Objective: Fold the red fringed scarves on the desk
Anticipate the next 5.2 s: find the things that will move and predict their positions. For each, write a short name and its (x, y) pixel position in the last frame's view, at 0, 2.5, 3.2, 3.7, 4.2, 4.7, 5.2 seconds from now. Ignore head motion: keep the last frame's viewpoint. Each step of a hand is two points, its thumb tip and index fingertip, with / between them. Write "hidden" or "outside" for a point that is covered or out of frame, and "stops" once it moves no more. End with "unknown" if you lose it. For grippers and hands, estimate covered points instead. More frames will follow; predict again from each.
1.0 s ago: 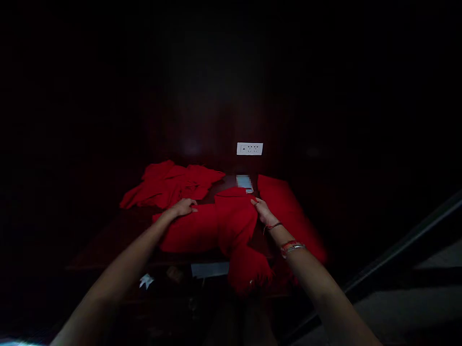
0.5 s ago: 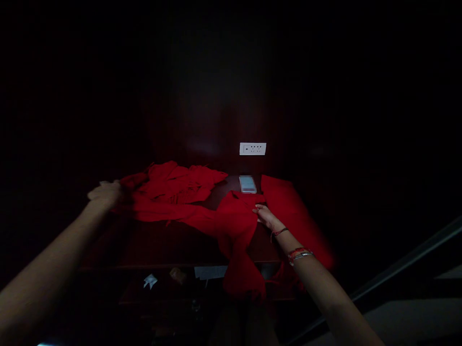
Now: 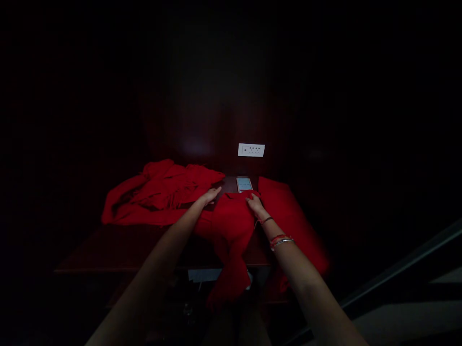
red fringed scarf: (224, 221) (227, 222) (229, 232) (230, 227) (232, 232) (231, 229) (223, 225)
left hand: (223, 187)/(223, 194) (230, 239)/(227, 242) (219, 237)/(214, 227) (217, 233)/(215, 223) (216, 234)/(219, 224) (222, 232)/(223, 220) (203, 223)/(201, 214)
right hand: (244, 197)/(245, 192) (248, 237)/(247, 223) (252, 244)/(251, 228) (252, 246)/(252, 231) (261, 246)/(256, 242) (247, 240)/(245, 228) (225, 234)/(226, 217)

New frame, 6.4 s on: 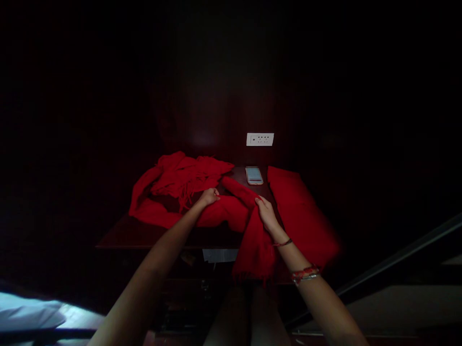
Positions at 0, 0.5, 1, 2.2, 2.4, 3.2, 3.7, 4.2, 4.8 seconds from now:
red fringed scarf: (232, 211) (228, 208) (235, 211) (240, 208) stops
left hand: (219, 199)/(220, 198) (209, 225)/(210, 208) (227, 205)/(221, 196) (228, 199)/(224, 189) (227, 198)/(222, 186) (231, 217)/(227, 218) (236, 225)/(230, 231) (238, 225)/(230, 227) (234, 225)/(234, 219)
right hand: (258, 198)/(251, 195) (226, 232)/(226, 218) (254, 207)/(260, 197) (259, 204)/(263, 193) (260, 203)/(261, 192) (260, 228)/(262, 214) (265, 228)/(262, 221) (268, 233)/(263, 216) (269, 227)/(263, 225)

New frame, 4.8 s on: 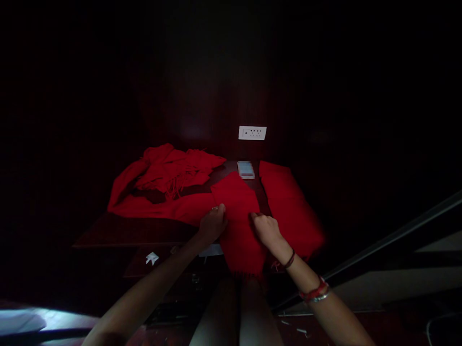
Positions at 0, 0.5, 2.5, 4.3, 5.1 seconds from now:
red fringed scarf: (232, 205) (230, 205) (231, 205) (243, 207) (236, 210)
left hand: (225, 220)/(224, 215) (224, 210)/(224, 202) unknown
right hand: (259, 222)/(253, 219) (241, 236)/(233, 220) (237, 185)/(241, 173) (250, 154)/(248, 153) (244, 193)/(241, 189)

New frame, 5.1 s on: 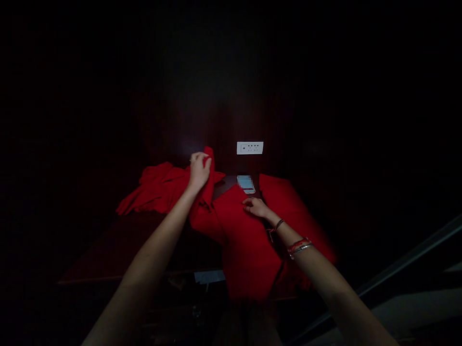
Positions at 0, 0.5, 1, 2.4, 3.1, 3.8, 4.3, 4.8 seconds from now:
red fringed scarf: (238, 229) (243, 234) (241, 233) (245, 237) (246, 240) (245, 243) (245, 244) (250, 239)
left hand: (208, 160)/(210, 158) (234, 201)/(234, 200) (229, 192)/(231, 193) (236, 198)/(236, 195) (242, 202)/(240, 187) unknown
right hand: (246, 209)/(242, 204) (245, 210)/(241, 207) (240, 200)/(238, 202) (241, 197)/(240, 198) (244, 195)/(242, 195) (252, 215)/(247, 214) (248, 218)/(243, 215) (261, 229)/(261, 232)

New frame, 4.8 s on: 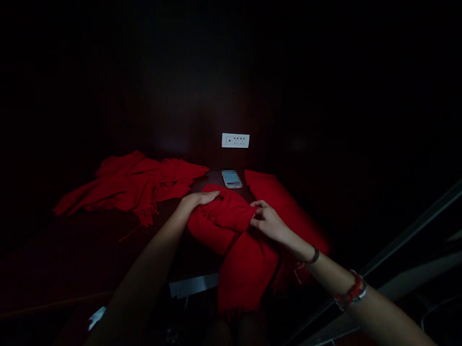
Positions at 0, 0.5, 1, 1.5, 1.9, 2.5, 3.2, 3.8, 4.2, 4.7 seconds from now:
red fringed scarf: (238, 235) (238, 235) (242, 240) (237, 238) (240, 231) (240, 240) (243, 232) (224, 253) (224, 238) (220, 223)
left hand: (221, 192)/(220, 193) (217, 203)/(219, 204) (224, 193)/(225, 189) (221, 193)/(223, 193) (201, 199)/(204, 192) unknown
right hand: (252, 222)/(252, 225) (254, 220)/(252, 219) (243, 211)/(241, 211) (263, 238)/(261, 235) (248, 202)/(245, 200) (298, 269)/(279, 253) (261, 200)/(259, 194) (248, 252)/(243, 252) (222, 220)/(223, 200) (212, 198)/(208, 181)

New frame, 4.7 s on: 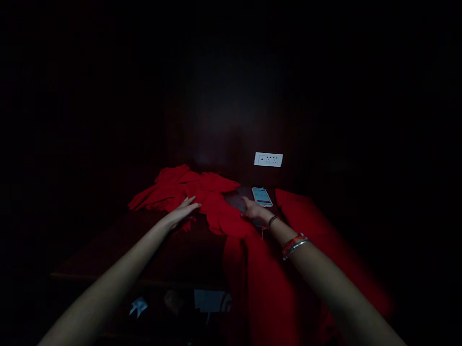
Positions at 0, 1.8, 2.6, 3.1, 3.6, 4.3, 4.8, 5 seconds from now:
red fringed scarf: (249, 240) (293, 230) (284, 234) (283, 231) (271, 233) (276, 225) stops
left hand: (200, 204)/(197, 194) (216, 213)/(215, 209) (259, 239)/(267, 231) (260, 230)/(265, 228) (224, 199)/(221, 206) (215, 221)/(218, 215) (209, 219)/(214, 212) (212, 219)/(213, 218)
right hand: (244, 214)/(241, 196) (321, 208)/(306, 201) (358, 217)/(343, 208) (353, 213)/(344, 210) (302, 224)/(299, 228) (237, 222)/(242, 217) (244, 232)/(248, 228) (245, 231)/(249, 228)

